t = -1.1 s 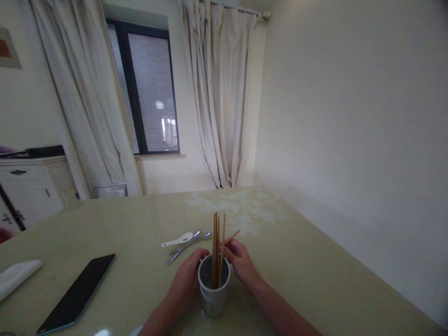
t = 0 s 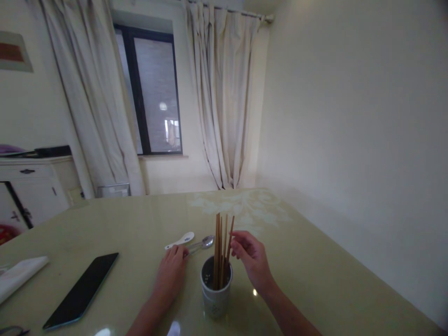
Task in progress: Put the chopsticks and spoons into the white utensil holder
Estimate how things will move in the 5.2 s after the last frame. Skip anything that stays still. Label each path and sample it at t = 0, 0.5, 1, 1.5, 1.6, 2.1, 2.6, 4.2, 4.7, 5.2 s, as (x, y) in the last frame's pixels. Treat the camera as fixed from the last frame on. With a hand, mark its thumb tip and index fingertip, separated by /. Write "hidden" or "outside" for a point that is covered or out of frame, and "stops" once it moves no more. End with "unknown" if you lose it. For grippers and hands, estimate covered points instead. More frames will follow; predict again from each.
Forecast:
white utensil holder: (217, 287) (217, 287) (217, 287) (217, 287) (217, 287) (217, 287) (217, 287) (222, 292) (219, 291) (251, 255)
white ceramic spoon: (182, 241) (182, 241) (182, 241) (182, 241) (182, 241) (182, 241) (182, 241) (224, 271) (269, 227) (269, 227)
large metal spoon: (199, 245) (229, 239) (261, 233) (281, 222) stops
small metal spoon: (200, 242) (200, 242) (200, 242) (200, 250) (199, 245) (239, 235) (233, 250) (289, 223) stops
left hand: (184, 256)/(188, 257) (216, 267)/(215, 265) (184, 255)/(189, 248) (188, 255)/(191, 258) (192, 253)/(194, 255) (195, 253)/(201, 247) (185, 254)/(188, 242) (205, 259)/(209, 254) (215, 263)/(220, 264) (210, 256)/(212, 263)
right hand: (231, 241)/(229, 235) (226, 241)/(225, 247) (275, 218)/(271, 220) (244, 232)/(238, 232) (242, 231)/(237, 237) (248, 224)/(244, 229) (238, 239)/(235, 241) (230, 259)/(222, 254) (213, 304)/(221, 288) (243, 239)/(245, 238)

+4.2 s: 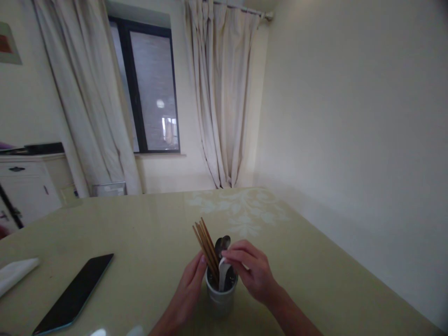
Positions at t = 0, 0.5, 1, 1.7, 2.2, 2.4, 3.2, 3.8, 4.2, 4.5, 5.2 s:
white utensil holder: (221, 292) (218, 292) (250, 255) (272, 239) (272, 239) (272, 239) (272, 239) (272, 239) (272, 239) (272, 239) (248, 242)
white ceramic spoon: (223, 271) (269, 227) stops
left hand: (204, 259)/(208, 254) (214, 263)/(219, 264) (209, 256)/(211, 263) (209, 259)/(208, 271) (212, 286)/(213, 291) (210, 285)/(209, 293) (214, 290)/(217, 292) (214, 287)/(218, 291) (212, 287)/(213, 296) (211, 275)/(198, 298) (211, 274)/(197, 293)
right hand: (229, 259)/(221, 254) (212, 306)/(221, 288) (242, 239)/(244, 238) (218, 253)/(222, 239) (189, 296)/(187, 279) (189, 293)/(186, 281) (195, 292)/(187, 281) (191, 292)/(187, 280) (200, 282)/(196, 260) (277, 226)/(294, 220) (253, 222)/(249, 224)

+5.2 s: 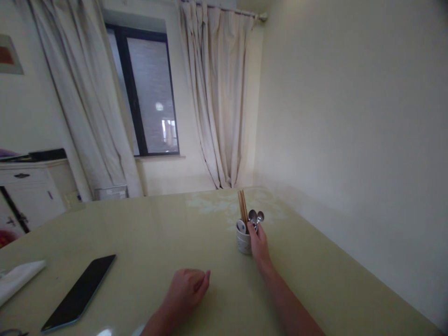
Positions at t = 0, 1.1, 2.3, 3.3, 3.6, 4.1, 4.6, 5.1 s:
white utensil holder: (245, 240) (215, 268) (205, 282) (206, 279) stops
bundle of wooden chopsticks: (244, 210) (244, 210) (145, 216) (189, 246) (188, 246) (194, 248) (192, 248) (197, 251)
left hand: (210, 271)/(197, 289) (202, 255)/(210, 252) (143, 201)/(150, 208) (193, 250)/(190, 239) (194, 246)/(183, 235) (195, 253)/(196, 240) (193, 252)/(193, 241) (192, 260)/(195, 248)
right hand: (250, 221)/(247, 222) (212, 254)/(211, 245) (204, 262)/(205, 255) (206, 259)/(207, 256) (207, 260)/(207, 256) (208, 259)/(208, 256) (214, 261)/(206, 247) (234, 231)/(223, 233)

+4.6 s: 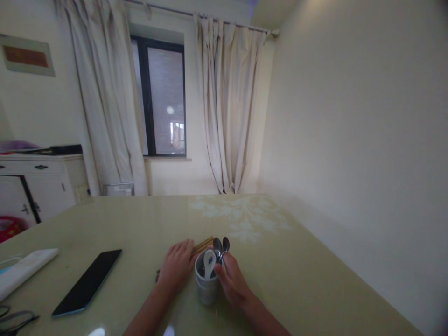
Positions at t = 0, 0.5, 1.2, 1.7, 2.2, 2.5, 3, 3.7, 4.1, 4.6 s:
white utensil holder: (208, 281) (208, 272) stops
white ceramic spoon: (209, 263) (209, 263) (209, 263) (209, 263) (209, 267) (168, 248) (174, 241) (176, 242) stops
large metal spoon: (218, 248) (218, 248) (218, 248) (218, 248) (216, 249) (215, 255) stops
small metal spoon: (225, 247) (225, 247) (225, 247) (225, 247) (225, 246) (224, 248) (225, 247) (225, 250) (227, 252) (228, 259)
left hand: (194, 255)/(195, 244) (193, 263)/(196, 252) (193, 263)/(195, 253) (203, 247)/(208, 247) (208, 255)/(206, 257) (170, 230)/(169, 232) (177, 240)/(176, 236) (173, 245)/(174, 243) (171, 247)/(175, 244) (200, 249)/(207, 246)
right hand: (216, 265)/(208, 251) (237, 237)/(225, 239) (226, 239)/(219, 248) (227, 247)/(220, 245) (219, 249)/(217, 254) (219, 250)/(218, 257) (219, 249)/(218, 258) (219, 249)/(217, 256) (219, 249)/(220, 257) (220, 248)/(219, 253)

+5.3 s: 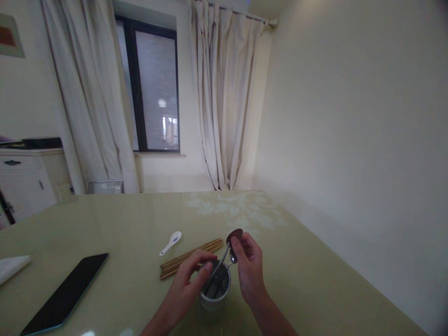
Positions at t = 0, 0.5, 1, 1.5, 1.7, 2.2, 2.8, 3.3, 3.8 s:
large metal spoon: (224, 257) (232, 233) (216, 246) (211, 250) (208, 250) (201, 241) (187, 246) (185, 240) (187, 240)
left hand: (211, 263)/(216, 260) (208, 262)/(212, 258) (198, 256)/(202, 251) (196, 258)/(202, 255) (181, 246)/(184, 242) (166, 246)/(169, 244) (162, 247)/(167, 246) (166, 247)/(170, 248) (173, 249)/(174, 249)
right hand: (233, 237)/(230, 242) (243, 231)/(245, 230) (221, 241)/(225, 243) (217, 246)/(219, 244) (219, 244)/(220, 245) (208, 232)/(212, 229) (197, 233)/(200, 231) (196, 233)/(198, 227) (228, 241)/(228, 243)

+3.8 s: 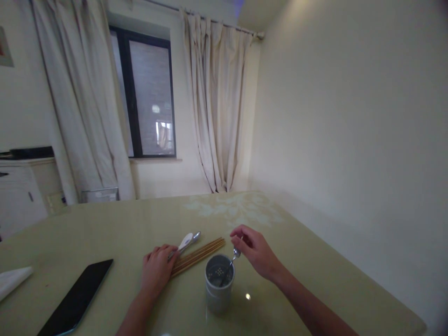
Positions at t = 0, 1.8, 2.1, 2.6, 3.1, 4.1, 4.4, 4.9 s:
large metal spoon: (190, 242) (191, 244) (191, 244) (190, 243) (192, 242) (199, 243) stops
small metal spoon: (232, 262) (198, 242) (197, 242) (198, 241) (200, 243) (206, 242) stops
wooden chopstick: hidden hidden hidden hidden hidden hidden (205, 254) (217, 250)
left hand: (177, 251)/(178, 251) (176, 252)/(181, 249) (175, 252)/(181, 250) (177, 253)/(181, 254) (177, 252)/(180, 255) (192, 261)/(194, 259) (195, 264)/(198, 267) (209, 261)/(208, 262)
right hand: (231, 237)/(231, 239) (206, 227)/(207, 226) (209, 236)/(206, 235) (207, 241)/(205, 234) (210, 240)/(209, 234) (231, 247)/(231, 255) (230, 248)/(230, 256) (225, 247)/(223, 260)

